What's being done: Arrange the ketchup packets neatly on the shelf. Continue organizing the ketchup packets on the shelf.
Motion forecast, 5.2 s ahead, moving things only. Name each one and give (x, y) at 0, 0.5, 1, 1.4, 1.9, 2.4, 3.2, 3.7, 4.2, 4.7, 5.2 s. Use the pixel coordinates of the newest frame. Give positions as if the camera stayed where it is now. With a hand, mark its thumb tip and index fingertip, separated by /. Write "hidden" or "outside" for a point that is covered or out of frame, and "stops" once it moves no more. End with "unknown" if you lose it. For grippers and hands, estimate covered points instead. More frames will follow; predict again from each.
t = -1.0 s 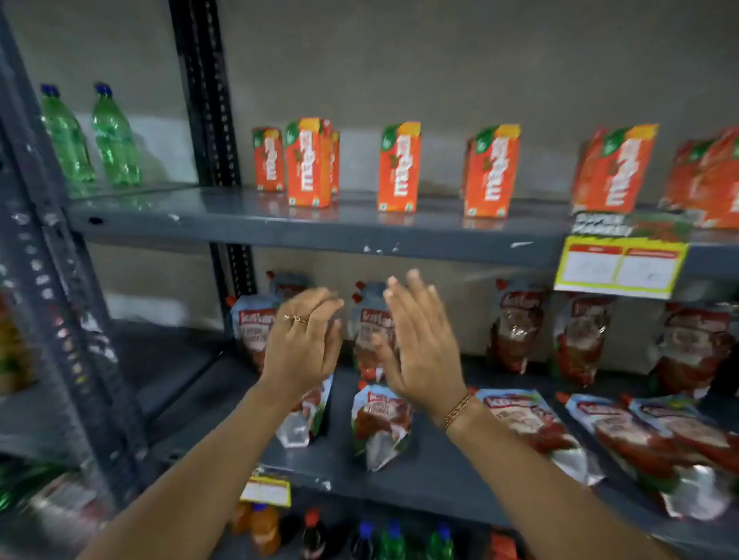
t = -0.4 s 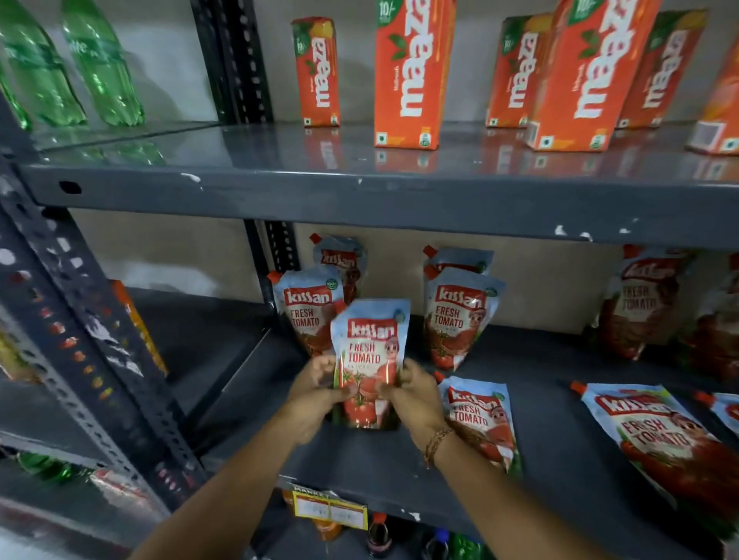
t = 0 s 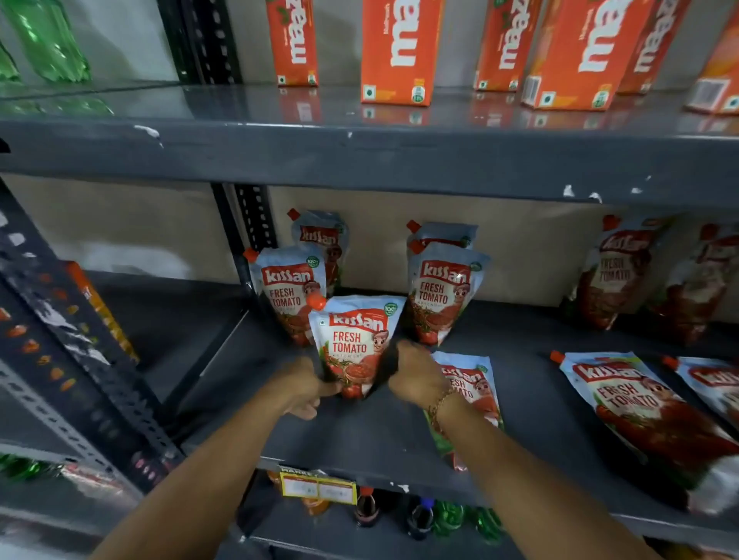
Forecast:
small Kissan ketchup pouch: (469, 398) (462, 361) (450, 349) stops
large Kissan ketchup pouch: (644, 418) (644, 418) (644, 418) (644, 414) (679, 373) (688, 373) stops
large Kissan ketchup pouch: (714, 389) (714, 389) (714, 389) (714, 389) (714, 389) outside outside outside outside outside outside
left hand: (346, 387)/(325, 388) (449, 395)/(443, 370) (454, 384)/(454, 382) (651, 419)/(647, 404) (637, 385)/(642, 414) outside outside outside outside outside outside
right hand: (392, 375)/(398, 351) (470, 364)/(494, 332) (553, 382)/(561, 366) (695, 394)/(682, 399) (728, 379)/(722, 379) outside outside outside outside outside outside

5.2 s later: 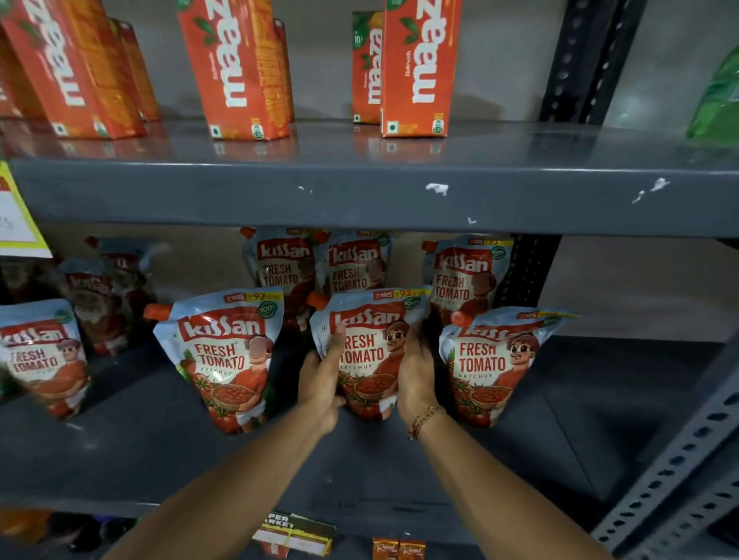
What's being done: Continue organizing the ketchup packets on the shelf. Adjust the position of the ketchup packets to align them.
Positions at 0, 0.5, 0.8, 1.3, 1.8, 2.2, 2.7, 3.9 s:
small Kissan ketchup pouch: (40, 358) (40, 358) (40, 358) (40, 358) (40, 358) (40, 358) (53, 347) (63, 347)
large Kissan ketchup pouch: (224, 359) (224, 359) (221, 358) (253, 351) (272, 351) (286, 362) stops
large Kissan ketchup pouch: (367, 351) (381, 356) (381, 356) (381, 356) (381, 356) (381, 356) (381, 356) hidden
left hand: (345, 326)/(344, 334) (224, 371)/(241, 383) (184, 353)/(173, 363) (211, 346)/(217, 354) (228, 350)/(236, 351) (78, 367)/(100, 378) (23, 332)/(58, 336) outside
right hand: (411, 318)/(391, 321) (278, 362)/(272, 370) (241, 340)/(235, 332) (270, 307)/(268, 310) (278, 328)/(293, 333) (199, 386)/(182, 412) (62, 357)/(58, 349) outside

